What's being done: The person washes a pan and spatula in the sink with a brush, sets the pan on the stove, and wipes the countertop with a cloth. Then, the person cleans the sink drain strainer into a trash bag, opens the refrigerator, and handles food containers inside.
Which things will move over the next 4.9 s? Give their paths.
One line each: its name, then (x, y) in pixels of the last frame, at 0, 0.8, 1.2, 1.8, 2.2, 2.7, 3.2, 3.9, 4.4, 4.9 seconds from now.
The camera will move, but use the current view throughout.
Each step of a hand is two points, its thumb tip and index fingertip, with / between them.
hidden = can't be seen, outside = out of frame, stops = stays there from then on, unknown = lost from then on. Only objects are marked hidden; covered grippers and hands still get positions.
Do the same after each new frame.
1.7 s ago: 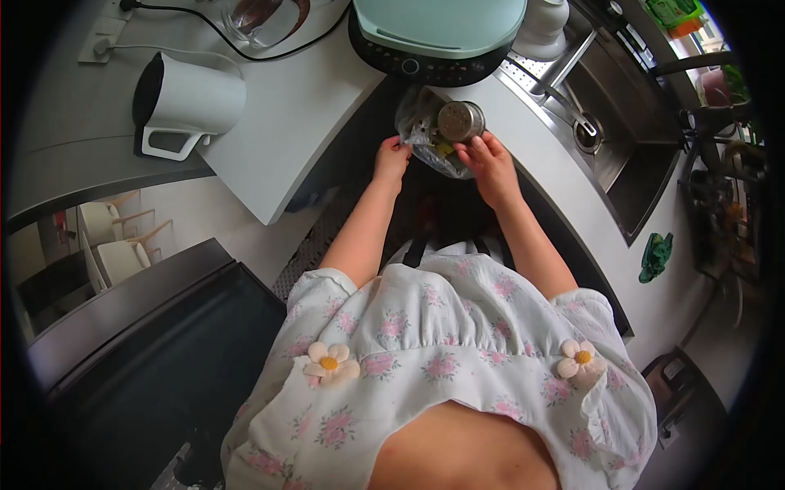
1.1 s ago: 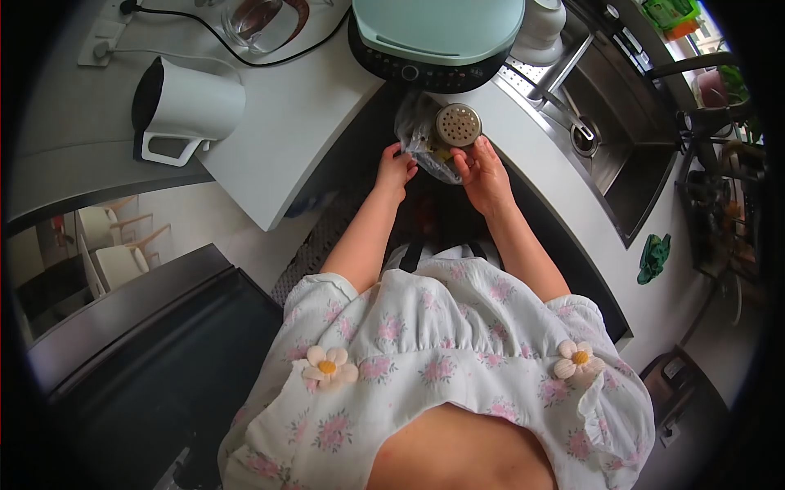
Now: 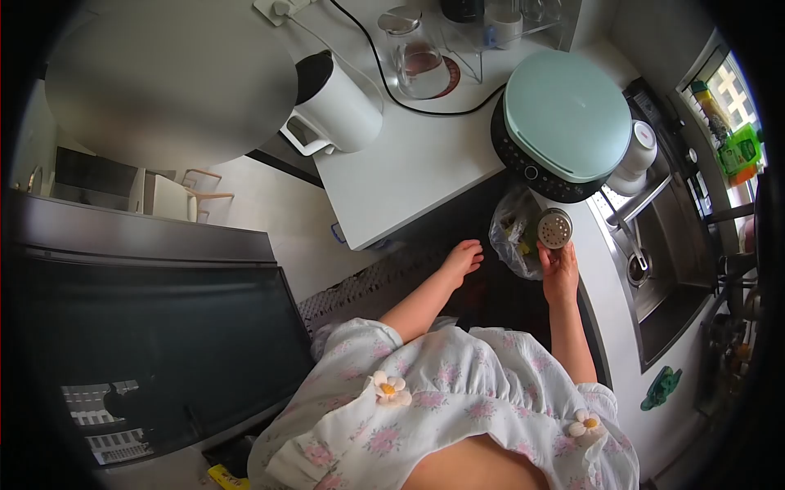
metal sink strainer: (554, 228) (660, 300) (643, 267) stops
green cloth: (661, 387) (661, 387) (661, 387) (658, 381) (629, 318) (571, 224) (622, 344) (617, 292) (587, 305) (527, 316)
metal spatula: (622, 225) (622, 225) (622, 225) (622, 225) (622, 225) (622, 225) (622, 225) (622, 225) (634, 215) (684, 339)
left hand: (479, 246)/(479, 241) (498, 262)/(495, 257) (500, 293)/(495, 288) (543, 271)/(538, 266) (510, 299)/(505, 293) (433, 323)/(430, 319) (401, 310)/(401, 306) (621, 273)/(625, 276) (587, 283)/(601, 289) (529, 294)/(544, 302)
right hand: (569, 240)/(555, 233) (672, 312)/(665, 307) (644, 280)/(647, 276) (659, 380)/(672, 376) (624, 322)/(645, 298) (571, 222)/(582, 199) (633, 342)/(640, 328) (670, 281)/(653, 270) (647, 249)/(642, 254) (665, 356)/(668, 347)

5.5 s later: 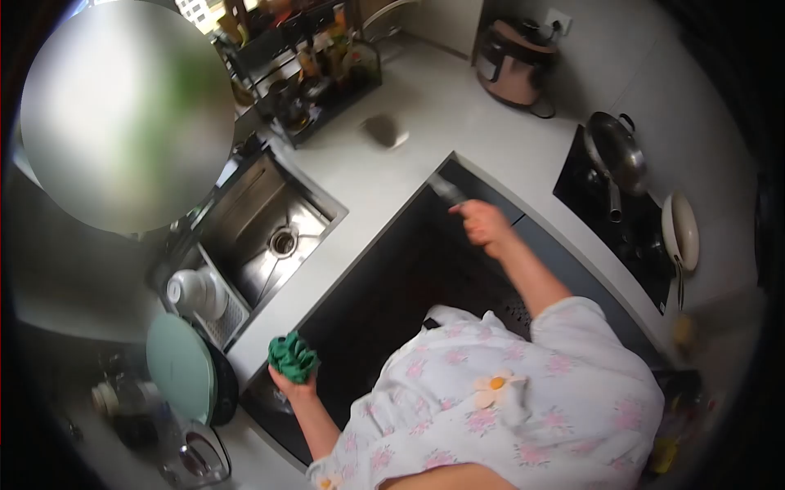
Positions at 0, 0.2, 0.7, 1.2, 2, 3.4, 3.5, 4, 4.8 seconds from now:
green cloth: (293, 356) (305, 347) (318, 321) (297, 340) (351, 131) (347, 168) (347, 168) hidden hidden
metal spatula: (420, 164) (564, 141) (622, 165) (608, 160) hidden hidden hidden hidden hidden
left hand: (275, 347)/(281, 348) (287, 339)/(294, 339) (297, 318)/(310, 303) (279, 339)/(288, 324) (271, 338)/(277, 326) (328, 418)/(320, 414) (363, 460)/(355, 461) outside outside
right hand: (467, 207)/(456, 209) (575, 169)/(566, 165) (633, 178)/(630, 177) (523, 165)/(521, 162) (356, 155)/(344, 149) (268, 258)/(264, 255) (263, 332)/(260, 331) outside outside

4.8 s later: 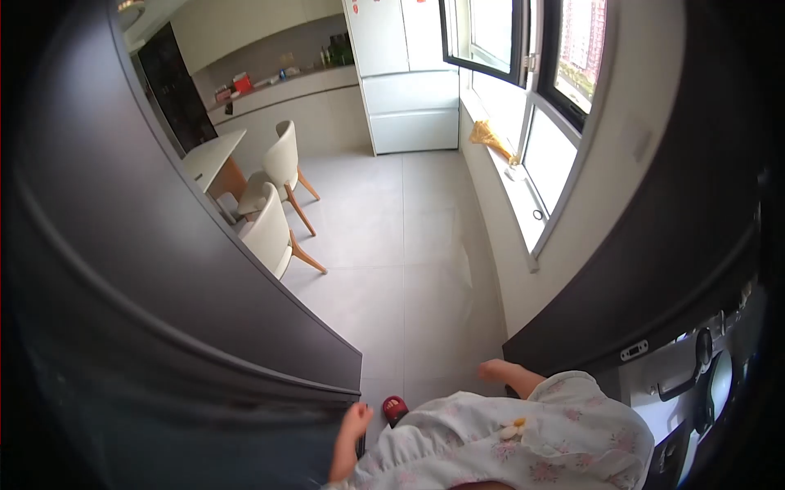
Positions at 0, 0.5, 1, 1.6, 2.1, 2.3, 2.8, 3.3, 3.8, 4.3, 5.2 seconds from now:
right refrigerator door: (427, 31) (427, 31) (427, 31) (427, 31) (427, 31) (427, 31) (448, 44) (478, 38) (474, 28) stops
left refrigerator door with red stickers: (377, 34) (377, 34) (377, 34) (377, 34) (377, 34) (377, 34) (377, 34) (377, 34) (377, 34) (380, 15) (377, 16)
left hand: (374, 410)/(366, 407) (359, 247)/(358, 248) (357, 211)/(355, 215) (357, 112)/(356, 113) (365, 126)/(364, 130) (370, 105)/(369, 109) (394, 74)/(395, 76) (410, 73)/(412, 74) (407, 49)/(409, 52) (390, 74)/(392, 76) (382, 80)/(386, 81)
right hand: (480, 381)/(479, 377) (477, 303)/(480, 305) (430, 168)/(431, 171) (426, 125)/(426, 129) (418, 66)/(415, 72) (423, 68)/(419, 74) (427, 71)/(420, 77) (455, 80)/(452, 84) (424, 70)/(422, 73) (406, 36)/(407, 37) (402, 39)/(403, 40)

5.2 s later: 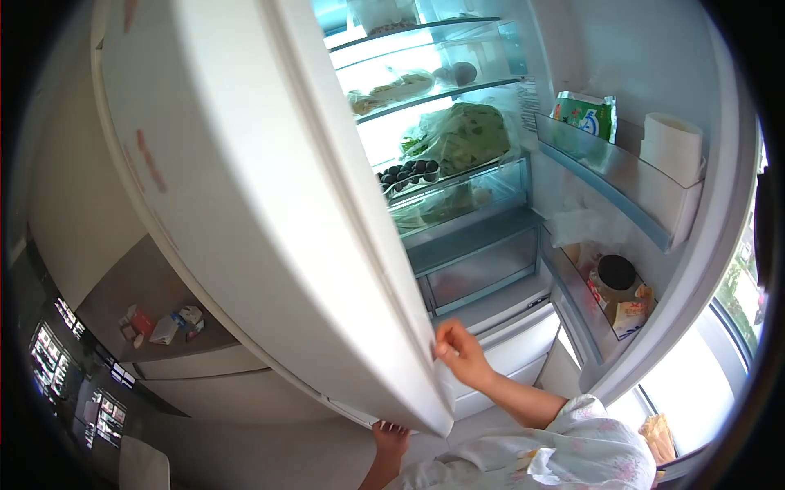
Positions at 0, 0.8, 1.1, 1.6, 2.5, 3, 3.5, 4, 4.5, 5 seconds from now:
left refrigerator door with red stickers: (264, 220) (128, 328) (127, 316) stops
plastic-wrapped plate of leftovers: hidden (288, 136) (288, 136) (286, 169) (286, 247) (333, 343) (360, 351) (375, 357) (376, 351) (345, 259)
left hand: (380, 421)/(390, 415) (335, 484)/(341, 479) outside unknown
right hand: (432, 348)/(432, 337) (350, 262)/(345, 251) (318, 133)/(316, 124) unknown

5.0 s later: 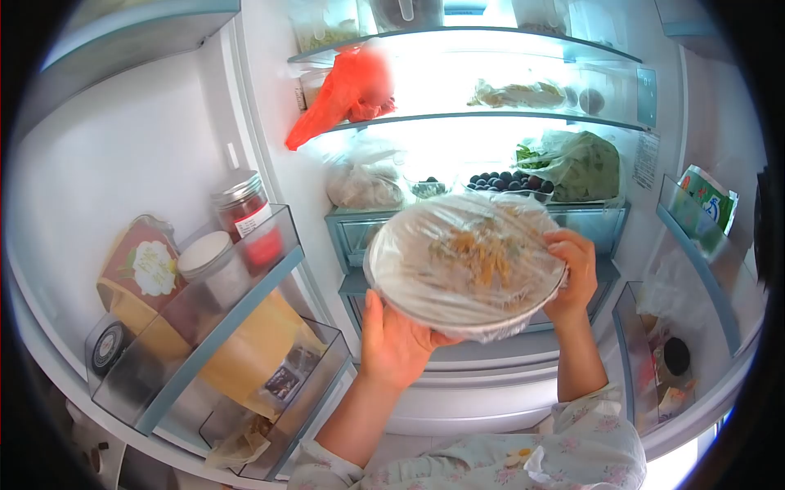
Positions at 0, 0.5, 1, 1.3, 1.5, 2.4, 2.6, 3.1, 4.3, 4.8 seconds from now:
plastic-wrapped plate of leftovers: (466, 266) (437, 100) (423, 91) (421, 90) (416, 102) (428, 98) stops
left hand: (364, 293)/(422, 265) (364, 388)/(401, 374) (350, 443)/(366, 434) (358, 438)/(374, 430) (375, 435)/(391, 428) (380, 432)/(395, 425) (375, 430)/(390, 422) (368, 426)/(380, 419) (385, 432)/(396, 429) (377, 426)/(388, 422)
right hand: (522, 273)/(552, 246) (483, 116)/(502, 82) (446, 100)/(463, 72) (445, 99)/(457, 74) (444, 111)/(447, 88) (495, 95)/(500, 90) (508, 80)/(511, 79) (555, 75)/(558, 75) (450, 165)/(445, 144) (444, 205)/(444, 197)

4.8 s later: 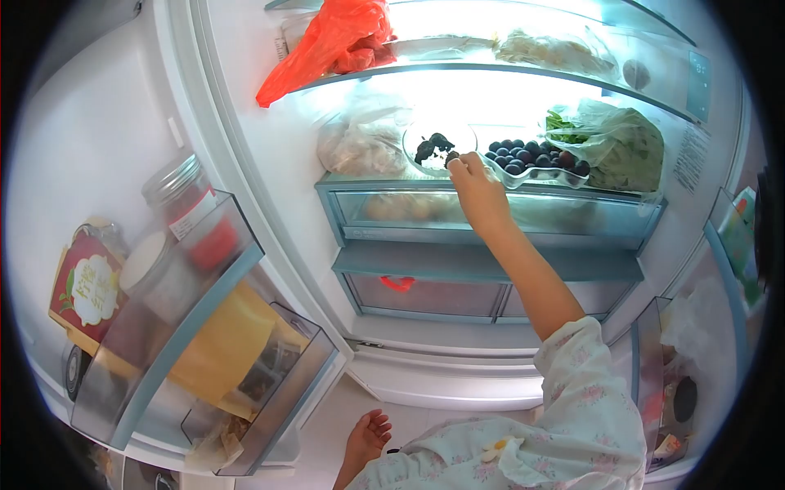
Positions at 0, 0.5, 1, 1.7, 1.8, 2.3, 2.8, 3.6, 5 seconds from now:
white translucent bag of food: (363, 138) (363, 138) (357, 133) (361, 140) (362, 138) (357, 143) (356, 141) (336, 154) (347, 149)
left hand: (365, 417)/(377, 413) (374, 411)/(387, 407) (375, 412)/(386, 407) (374, 399)/(385, 395) (372, 400)/(383, 396) (363, 402)/(374, 399) (365, 398)/(376, 394) (371, 402)/(381, 398) (355, 413)/(365, 408)
right hand: (455, 178)/(455, 169) (457, 159)/(450, 141) (342, 148)/(341, 120) (372, 94)/(374, 91) (383, 87)/(386, 85) (329, 154)/(325, 141) (356, 126)/(361, 95) (333, 162)/(333, 137) (389, 113)/(391, 111)

